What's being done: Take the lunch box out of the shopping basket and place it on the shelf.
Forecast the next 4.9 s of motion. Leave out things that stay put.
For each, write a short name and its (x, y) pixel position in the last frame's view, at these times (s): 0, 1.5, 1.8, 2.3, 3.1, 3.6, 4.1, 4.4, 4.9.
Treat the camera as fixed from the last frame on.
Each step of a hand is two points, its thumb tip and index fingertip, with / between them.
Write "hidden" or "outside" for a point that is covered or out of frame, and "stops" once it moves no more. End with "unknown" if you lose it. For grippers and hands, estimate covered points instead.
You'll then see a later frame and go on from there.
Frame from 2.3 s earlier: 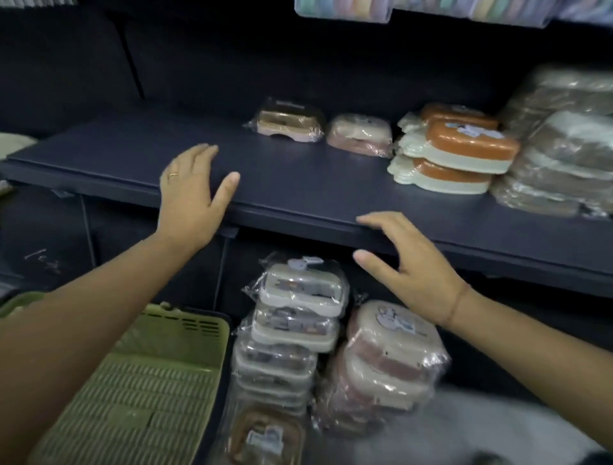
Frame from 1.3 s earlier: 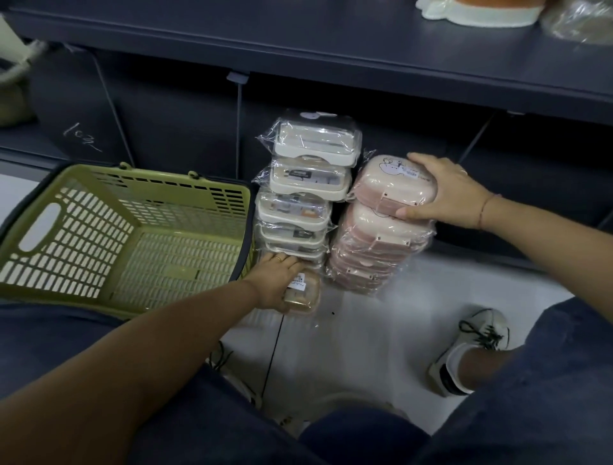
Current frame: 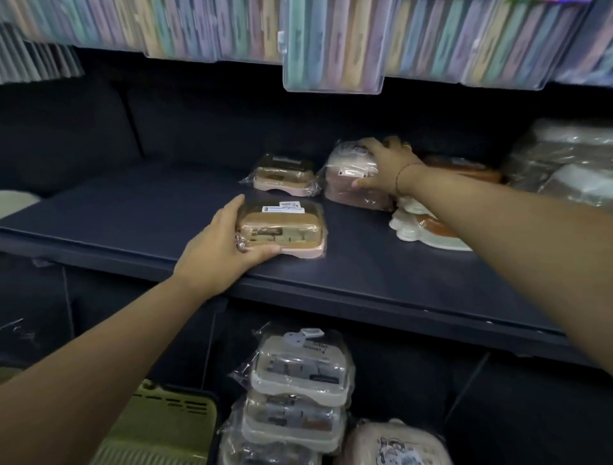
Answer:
brown-lidded box with pink base: (283, 230) (283, 154) (288, 151) stops
brown-lidded box with pink base: hidden hidden outside outside outside outside (278, 267) (262, 236) (264, 226)
pink wrapped lunch box: (395, 447) (395, 447) (395, 447) (390, 454) (384, 455) outside (420, 224) (347, 204) (340, 205)
left hand: (280, 245)/(242, 192) (279, 244)/(265, 229) (271, 242)/(257, 234) outside outside outside (288, 297)/(277, 211) (279, 249)/(254, 201) (261, 237)/(231, 188)
right hand: (351, 183)/(358, 141) (283, 162)/(299, 129) (326, 312)/(334, 257) outside/(391, 417) outside/(388, 408) outside/(403, 422) (421, 275)/(445, 192) (339, 225)/(358, 177) (344, 217)/(347, 172)

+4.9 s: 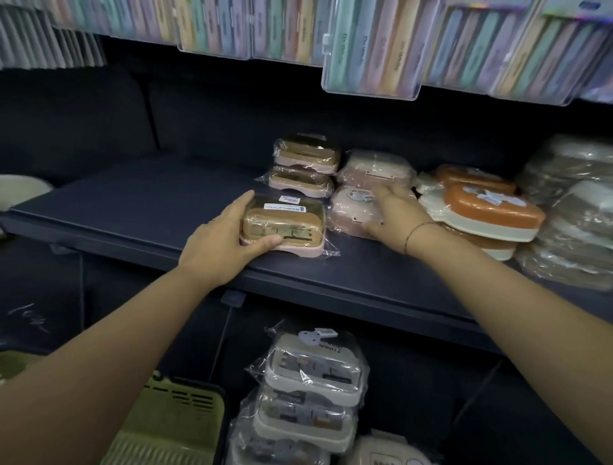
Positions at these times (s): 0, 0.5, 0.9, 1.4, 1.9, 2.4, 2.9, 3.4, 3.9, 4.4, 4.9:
brown-lidded box with pink base: (284, 225) (284, 193) (290, 191) (293, 197) stops
brown-lidded box with pink base: outside outside outside outside outside outside outside outside (328, 256) (306, 243) (290, 221)
pink wrapped lunch box: (358, 209) (368, 221) stops
pink wrapped lunch box: (385, 453) (385, 453) (385, 453) (385, 453) (381, 463) outside outside (493, 436) (382, 180) (370, 188) (364, 195)
left hand: (282, 235)/(253, 186) (281, 237)/(254, 212) (281, 236)/(258, 216) (280, 361)/(268, 335) outside outside outside outside/(355, 452) (337, 285)/(327, 205) (276, 234)/(270, 195) (238, 235)/(248, 216)
right hand: (361, 221)/(367, 177) (289, 207)/(302, 175) (295, 203)/(307, 171) outside/(400, 423) outside/(393, 428) outside/(387, 422) outside/(394, 434) outside/(482, 377) (381, 200)/(400, 154) (370, 190)/(384, 161) (287, 245)/(289, 187)

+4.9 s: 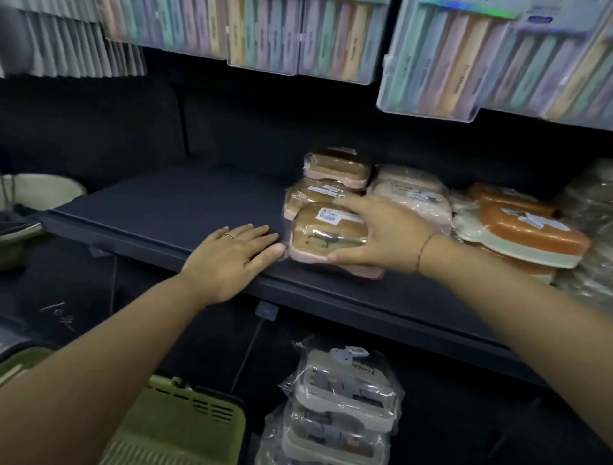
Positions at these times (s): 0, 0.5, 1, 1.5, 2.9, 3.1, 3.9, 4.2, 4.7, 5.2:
brown-lidded box with pink base: (330, 236) (321, 175) (329, 179) stops
pink wrapped lunch box: outside outside outside outside (469, 187) (428, 159) (412, 164) stops
clear-lidded box with white base: (348, 387) (348, 387) (348, 387) (360, 391) (297, 242) (284, 234) (279, 228) (278, 226) (238, 214) (254, 173)
left hand: (279, 248)/(280, 227) (280, 251)/(281, 229) (286, 256)/(267, 234) (395, 442)/(357, 351) (315, 276)/(282, 198) (294, 262)/(272, 195) (272, 242)/(264, 191) (271, 239)/(260, 192) (165, 220)/(188, 202) (163, 220)/(182, 194)
right hand: (325, 260)/(326, 201) (317, 187)/(330, 152) (353, 263)/(374, 199) outside/(413, 464) (469, 215)/(504, 173) (425, 172)/(461, 143) (400, 290)/(418, 262) (390, 380)/(419, 331) (226, 238)/(245, 198) (241, 178)/(261, 161)

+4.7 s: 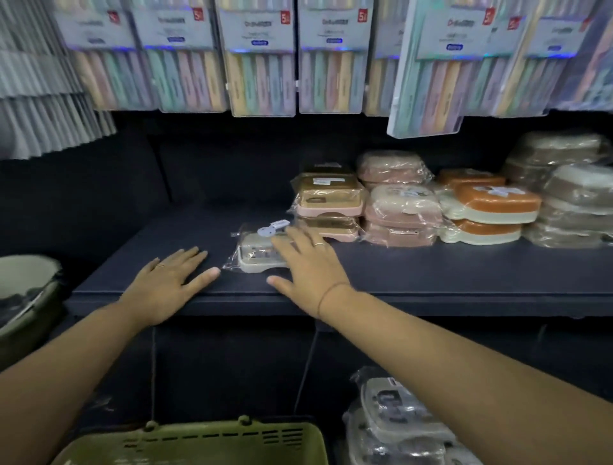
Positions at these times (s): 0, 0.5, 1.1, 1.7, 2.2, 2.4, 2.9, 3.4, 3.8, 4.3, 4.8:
pink wrapped lunch box: outside outside outside outside outside outside (512, 453) (454, 218) (406, 183) (411, 184) (411, 184)
clear-lidded box with white base: (265, 248) (250, 205) (252, 202) (262, 204) stops
clear-lidded box with white base: (397, 407) (397, 407) (397, 407) (397, 407) (411, 399) (410, 400) (423, 396) (286, 261) (265, 260) (258, 262) (226, 200)
left hand: (213, 271)/(206, 249) (206, 272)/(199, 243) (207, 272)/(199, 242) (382, 384)/(356, 334) (440, 423)/(395, 361) (435, 423)/(399, 361) (450, 450)/(420, 347) (299, 298)/(275, 224) (268, 280)/(252, 230) (209, 287)/(212, 254) (198, 289)/(210, 247)
right hand: (267, 273)/(271, 231) (244, 213)/(256, 193) (235, 213)/(255, 189) (511, 445)/(489, 410) outside/(460, 435) outside/(456, 431) outside/(501, 409) (468, 257)/(462, 188) (413, 193)/(415, 164) (279, 280)/(276, 221) (227, 217)/(233, 171)

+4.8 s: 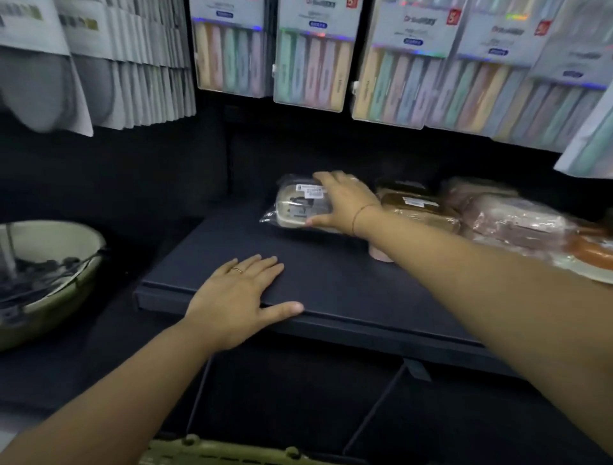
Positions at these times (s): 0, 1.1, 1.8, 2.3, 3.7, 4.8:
pink wrapped lunch box: outside outside outside outside (491, 176) (516, 178)
clear-lidded box with white base: (305, 203) (340, 191) stops
clear-lidded box with white base: outside outside outside outside (342, 264) (329, 227)
left hand: (298, 307)/(288, 253) outside/(463, 402) outside/(472, 457) outside/(497, 440) (341, 273)/(318, 229) (306, 293)/(280, 253)
right hand: (306, 222)/(316, 174) outside outside outside (492, 181)/(503, 172) (313, 254)/(320, 221)

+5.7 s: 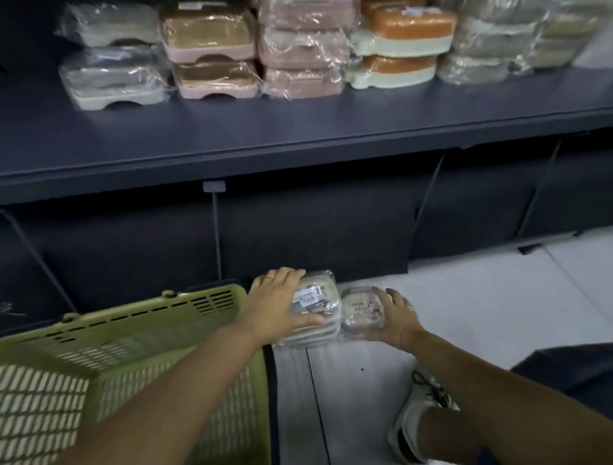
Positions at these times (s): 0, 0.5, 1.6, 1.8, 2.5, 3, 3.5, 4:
pink wrapped lunch box: (363, 311) (355, 310) (313, 7) outside outside outside outside outside
clear-lidded box with white base: (310, 299) (310, 297) (130, 117) (134, 117) (133, 106) (128, 105) (115, 112) (56, 33)
left hand: (326, 316)/(305, 263) (319, 319)/(298, 260) (157, 152)/(106, 65) (155, 136)/(133, 79) (145, 124)/(114, 74) (136, 120)/(81, 71) (16, 149)/(41, 121) (20, 149)/(40, 118)
right hand: (356, 333)/(375, 289) (347, 333)/(357, 285) (295, 61)/outside outside outside outside (132, 143)/(126, 70) (73, 58)/outside

